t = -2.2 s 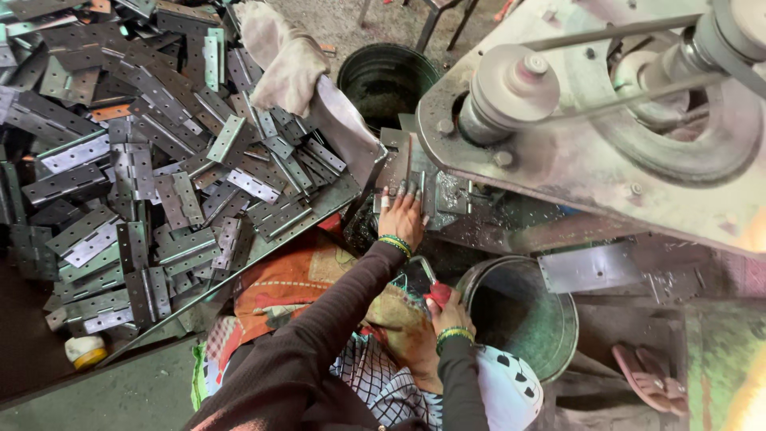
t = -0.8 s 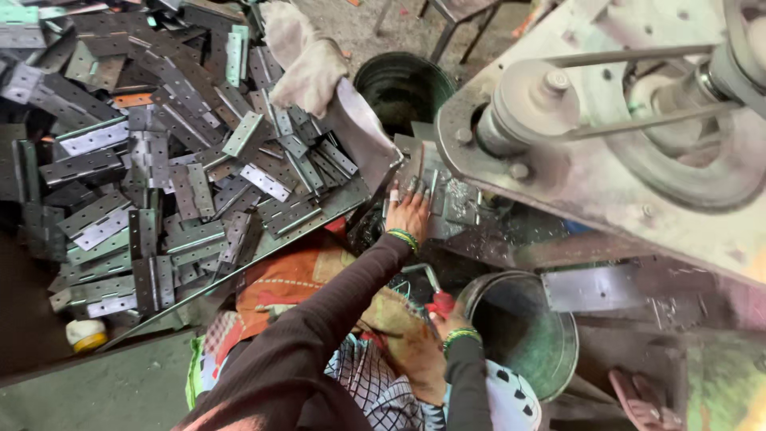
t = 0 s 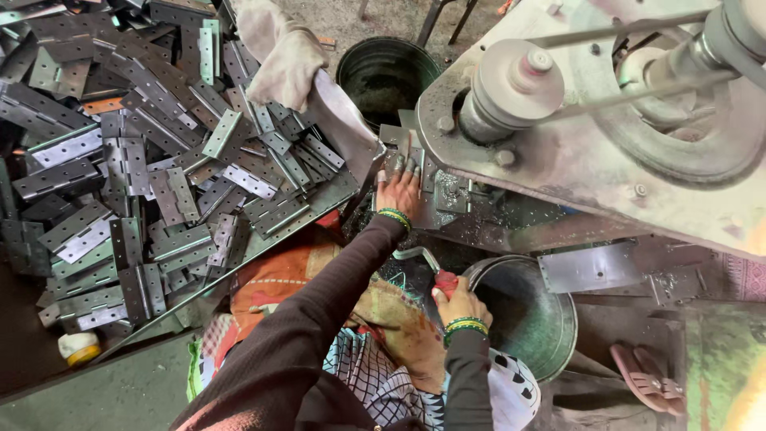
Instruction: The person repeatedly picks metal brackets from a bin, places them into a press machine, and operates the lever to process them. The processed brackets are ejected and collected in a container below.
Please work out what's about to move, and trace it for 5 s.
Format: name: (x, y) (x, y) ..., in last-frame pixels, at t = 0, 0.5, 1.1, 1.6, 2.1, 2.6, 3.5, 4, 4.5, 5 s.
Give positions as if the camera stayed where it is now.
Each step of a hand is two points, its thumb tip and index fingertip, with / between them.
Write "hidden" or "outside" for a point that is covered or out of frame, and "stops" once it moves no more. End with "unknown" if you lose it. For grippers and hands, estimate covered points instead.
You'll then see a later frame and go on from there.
steel hinge bracket: (413, 170) (413, 166) (412, 154) (424, 218) (425, 206) (420, 198) (414, 185) (413, 188) (415, 182) (416, 179)
left hand: (410, 189)/(417, 165) (411, 186)/(416, 166) (422, 179)/(421, 152) (410, 235)/(418, 219) (433, 221)/(433, 204) (422, 213)/(412, 189) (426, 207)/(416, 184) (413, 217)/(413, 198) (419, 207)/(416, 189) (412, 206)/(414, 190)

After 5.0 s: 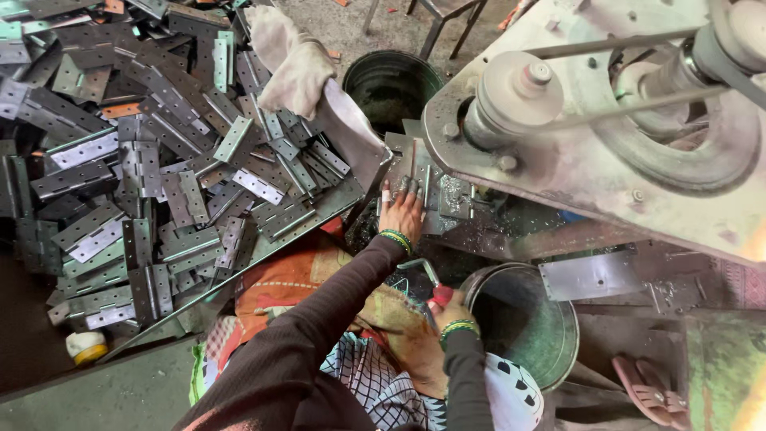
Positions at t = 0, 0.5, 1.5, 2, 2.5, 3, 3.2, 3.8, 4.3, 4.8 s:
metal crank lever with red grip: (434, 280) (429, 285) (434, 282) (438, 272) (434, 280) (428, 283) (433, 277) (424, 268) (426, 268) (426, 274)
steel hinge bracket: (419, 187) (418, 186) (418, 188) (420, 182) (421, 172) (418, 169) (417, 167) hidden hidden hidden
steel hinge bracket: (238, 140) (238, 140) (238, 140) (238, 140) (238, 140) (238, 140) (238, 140) (238, 140) (236, 140) (251, 168)
left hand: (415, 213)/(417, 197) (419, 216)/(416, 203) (416, 223)/(414, 204) (421, 218)/(416, 201) (424, 209)/(419, 183) (417, 206)/(417, 183) (415, 210)/(420, 189) (308, 204)/(313, 186) (245, 157)/(214, 145) (254, 181)/(237, 185)

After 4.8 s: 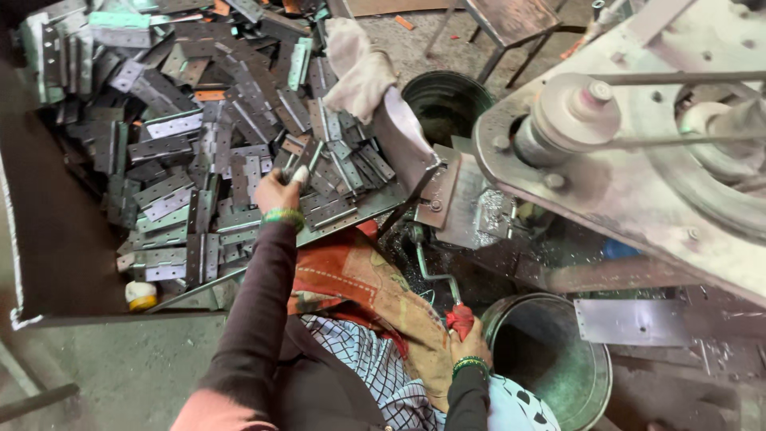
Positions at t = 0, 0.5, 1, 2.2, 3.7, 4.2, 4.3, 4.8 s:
steel hinge bracket: (305, 162) (463, 241) (451, 234) (460, 199) (462, 182) (461, 177) (461, 178) (459, 240)
left hand: (305, 175)/(290, 176) (439, 242)/(437, 240) (439, 255)/(424, 242) (459, 221)/(460, 203) (463, 202)/(467, 180) (468, 203)/(468, 179) (469, 205)/(469, 177) (447, 256)/(456, 242)
right hand: (452, 331)/(475, 316) (452, 332)/(474, 317) (451, 333)/(473, 319) (454, 324)/(481, 315) (455, 324)/(480, 316) (448, 325)/(475, 314) (452, 324)/(477, 313) (458, 317)/(485, 313)

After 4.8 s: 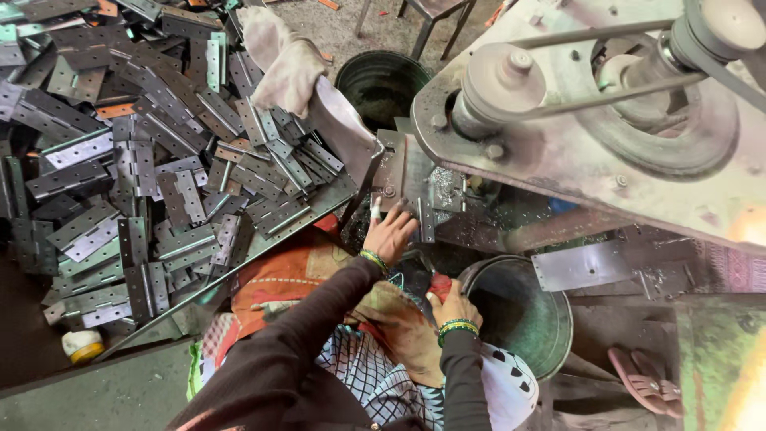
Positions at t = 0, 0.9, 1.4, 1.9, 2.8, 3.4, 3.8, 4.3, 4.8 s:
steel hinge bracket: (418, 220) (415, 213) (411, 211) (406, 197) (410, 194) (409, 193) (409, 195) (410, 194) (414, 183)
left hand: (409, 238)/(415, 222) (421, 242)/(422, 205) (404, 225)/(425, 201) (411, 223)/(415, 202) (411, 220)/(412, 193) (410, 220)/(409, 200) (412, 215)/(411, 198) (411, 215)/(409, 196) (416, 205)/(415, 188)

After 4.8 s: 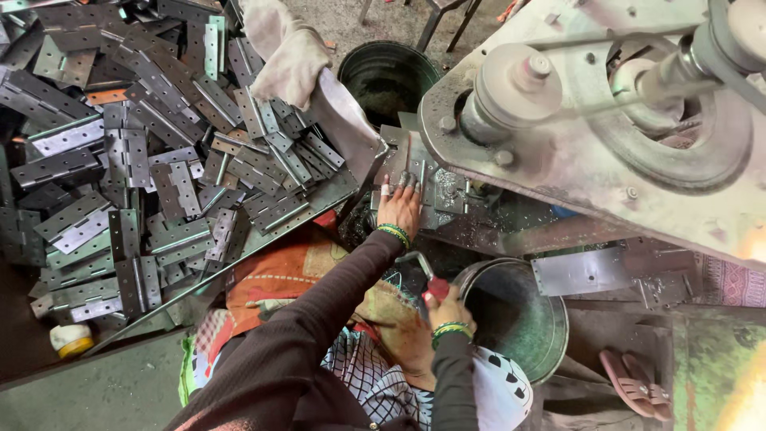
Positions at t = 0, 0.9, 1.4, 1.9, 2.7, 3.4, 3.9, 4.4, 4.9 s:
steel hinge bracket: (415, 182) (415, 171) (416, 171) (417, 172) (414, 152) (415, 153) (419, 141) hidden hidden
left hand: (417, 204)/(416, 187) (417, 198)/(415, 181) (414, 201)/(416, 180) (412, 203)/(416, 180) (414, 186)/(416, 165) (414, 197)/(420, 175) (425, 195)/(422, 166) (335, 208)/(330, 178) (308, 186)/(289, 155)

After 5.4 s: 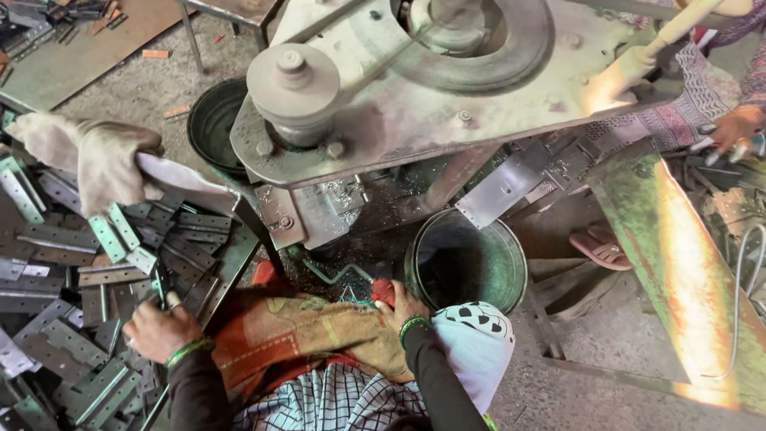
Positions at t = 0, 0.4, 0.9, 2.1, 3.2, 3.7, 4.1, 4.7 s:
metal crank lever with red grip: (357, 273) (358, 272) (356, 270) (374, 271) (378, 264) (378, 264) (376, 272) (374, 272)
steel hinge bracket: (159, 287) (135, 299) (242, 258) (315, 209) (313, 208) (312, 207) (309, 197) (303, 188)
left hand: (174, 293)/(157, 311) (138, 290)/(134, 298) (230, 259)/(222, 248) (335, 228)/(312, 206) (327, 232)/(317, 214) (327, 228)/(319, 215) (323, 222)/(316, 203) (314, 211)/(308, 186)
right hand: (377, 303)/(393, 280) (377, 304)/(394, 280) (379, 303)/(395, 280) (384, 292)/(403, 275) (392, 289)/(407, 271) (391, 289)/(407, 269) (384, 296)/(402, 274) (384, 295)/(400, 273)

